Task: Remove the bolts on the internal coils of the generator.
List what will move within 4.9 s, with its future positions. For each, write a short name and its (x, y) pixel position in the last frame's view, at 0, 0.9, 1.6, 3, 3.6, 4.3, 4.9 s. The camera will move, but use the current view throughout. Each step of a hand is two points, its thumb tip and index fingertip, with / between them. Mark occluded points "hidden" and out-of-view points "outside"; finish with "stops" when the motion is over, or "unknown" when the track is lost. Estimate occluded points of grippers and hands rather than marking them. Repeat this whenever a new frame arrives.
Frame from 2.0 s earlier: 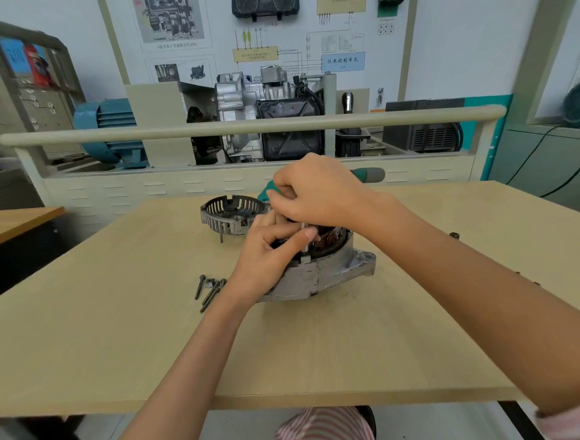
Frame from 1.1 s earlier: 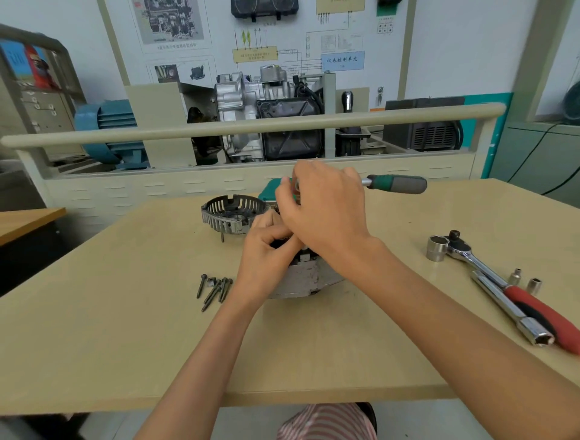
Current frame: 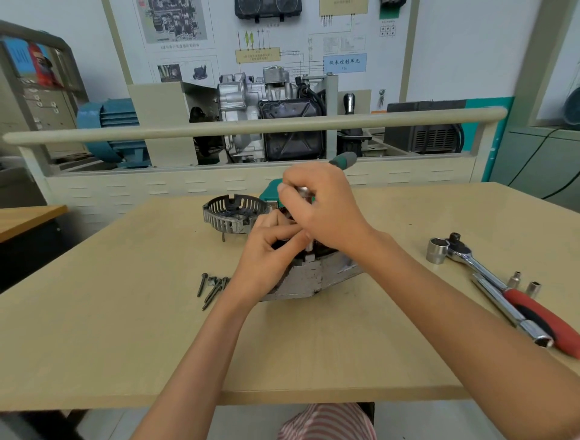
ratchet wrench with green and gray handle: (333, 164) (370, 170) (380, 180) (371, 173) (371, 172) (359, 165) (363, 169)
left hand: (313, 230)/(323, 241) (307, 237)/(313, 256) (307, 236)/(323, 250) (309, 237)/(317, 252) (309, 236)/(321, 249) (309, 236)/(317, 252) (304, 239)/(314, 256)
right hand: (281, 182)/(299, 204) (283, 184)/(292, 198) (293, 187)/(301, 189) (283, 184)/(294, 199) (287, 185)/(295, 196) (284, 179)/(293, 200) (284, 182)/(292, 201)

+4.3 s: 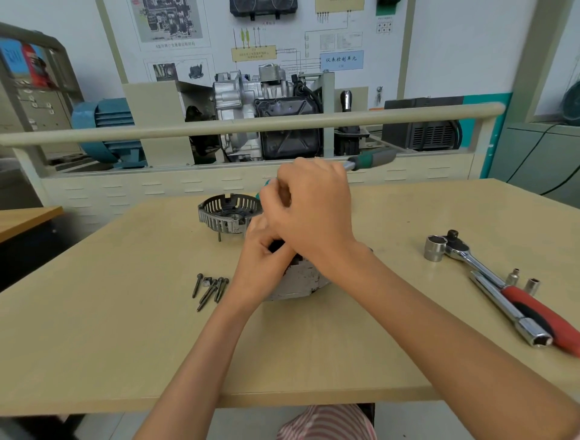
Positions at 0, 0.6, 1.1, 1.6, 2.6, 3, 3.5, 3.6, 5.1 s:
ratchet wrench with green and gray handle: (353, 162) (357, 166) (374, 172) (318, 160) (347, 165) (359, 169) (313, 160) (336, 161) (326, 160)
left hand: (304, 235)/(311, 252) (299, 238)/(308, 256) (302, 237)/(312, 251) (312, 228)/(318, 244) (308, 231)/(317, 242) (304, 233)/(317, 248) (306, 228)/(316, 239) (306, 232)/(313, 243) (308, 229)/(315, 239)
right hand: (277, 177)/(286, 199) (277, 181)/(286, 200) (285, 184)/(294, 194) (278, 163)/(296, 192) (272, 175)/(290, 200) (281, 176)/(287, 193) (272, 174)/(291, 203) (271, 180)/(285, 196) (275, 182)/(294, 199)

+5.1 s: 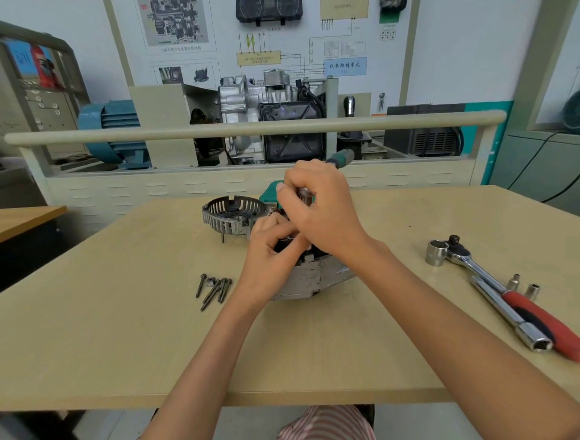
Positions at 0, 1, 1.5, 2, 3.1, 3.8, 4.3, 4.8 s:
ratchet wrench with green and gray handle: (332, 163) (372, 176) (335, 167) (326, 162) (360, 170) (344, 167) (378, 175) (335, 165)
left hand: (313, 231)/(320, 241) (307, 236)/(323, 246) (310, 231)/(320, 250) (315, 229)/(321, 248) (308, 239)/(319, 255) (309, 234)/(322, 243) (300, 245)/(304, 263) (313, 235)/(320, 248)
right hand: (281, 185)/(300, 201) (292, 181)/(295, 198) (284, 176)/(303, 199) (284, 174)/(302, 200) (280, 176)/(291, 205) (283, 175)/(297, 202) (282, 186)/(294, 199) (284, 172)/(294, 204)

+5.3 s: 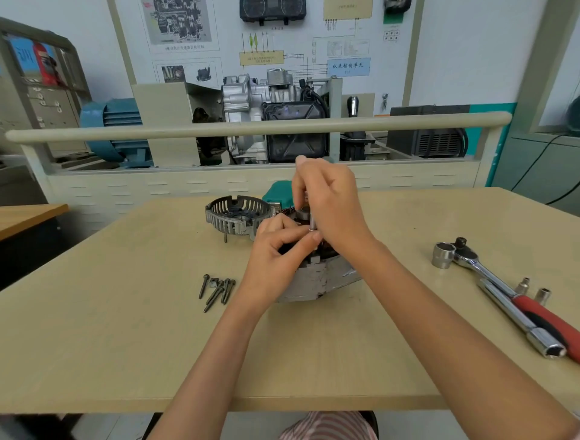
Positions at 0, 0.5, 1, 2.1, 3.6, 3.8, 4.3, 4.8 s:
ratchet wrench with green and gray handle: (332, 162) (319, 160) (351, 167) (377, 168) (334, 159) (359, 166) (328, 159) (337, 162)
left hand: (325, 231)/(330, 239) (322, 230)/(328, 242) (320, 234)/(327, 253) (312, 240)/(320, 260) (319, 231)/(327, 248) (317, 234)/(327, 253) (319, 233)/(327, 245) (322, 232)/(330, 236)
right hand: (297, 156)/(299, 204) (292, 164)/(301, 205) (284, 173)/(298, 201) (291, 179)/(297, 203) (294, 171)/(309, 204) (288, 179)/(299, 198) (285, 170)/(306, 196) (284, 173)/(308, 198)

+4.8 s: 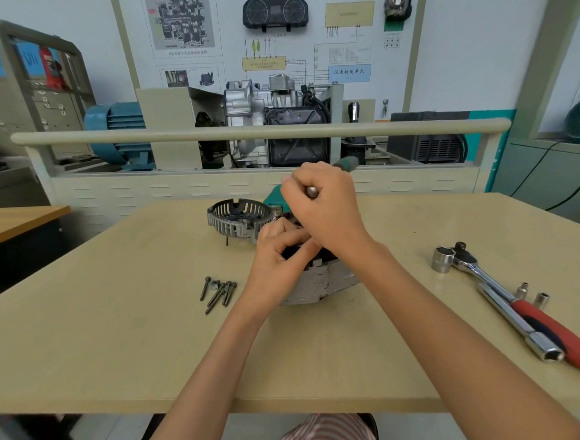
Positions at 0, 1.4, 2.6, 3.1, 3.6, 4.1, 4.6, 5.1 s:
ratchet wrench with green and gray handle: (338, 167) (338, 165) (334, 165) (339, 166) (356, 165) (377, 173) (379, 169) (355, 168)
left hand: (323, 235)/(331, 239) (319, 237)/(329, 252) (321, 237)/(333, 242) (320, 236)/(332, 237) (317, 239)/(327, 253) (309, 247)/(316, 265) (308, 250)/(314, 270) (318, 237)/(329, 248)
right hand: (286, 177)/(310, 201) (283, 172)/(301, 203) (287, 174)/(308, 203) (290, 173)/(308, 203) (283, 181)/(304, 207) (283, 183)/(296, 204) stops

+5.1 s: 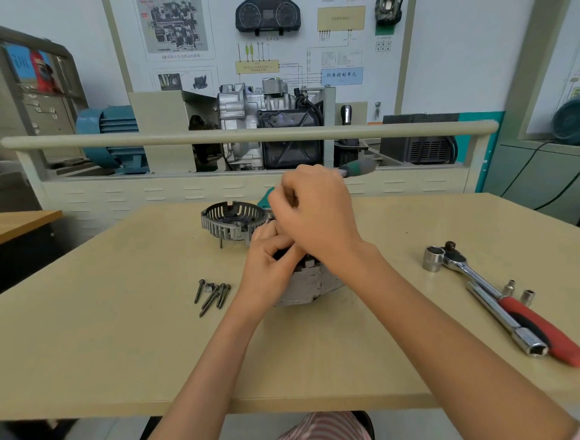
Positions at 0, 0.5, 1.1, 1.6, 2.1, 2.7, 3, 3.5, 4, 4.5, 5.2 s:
ratchet wrench with green and gray handle: (344, 171) (336, 168) (325, 165) (320, 164) (370, 177) (377, 186) (320, 166) (333, 170) (362, 177) (372, 175) (352, 169)
left hand: (310, 238)/(320, 249) (313, 237)/(321, 242) (312, 236)/(321, 243) (315, 233)/(320, 242) (296, 250)/(302, 269) (300, 245)/(311, 262) (310, 235)/(319, 246) (309, 235)/(318, 248) (305, 243)/(315, 263) (301, 246)/(309, 269) (309, 242)/(316, 261)
right hand: (277, 184)/(290, 205) (286, 176)/(305, 206) (283, 175)/(296, 208) (280, 176)/(299, 206) (274, 186)/(288, 201) (286, 185)/(298, 189) (282, 174)/(298, 208) (279, 177)/(295, 208) (280, 186)/(290, 204) (279, 191)/(291, 199) (273, 186)/(288, 208)

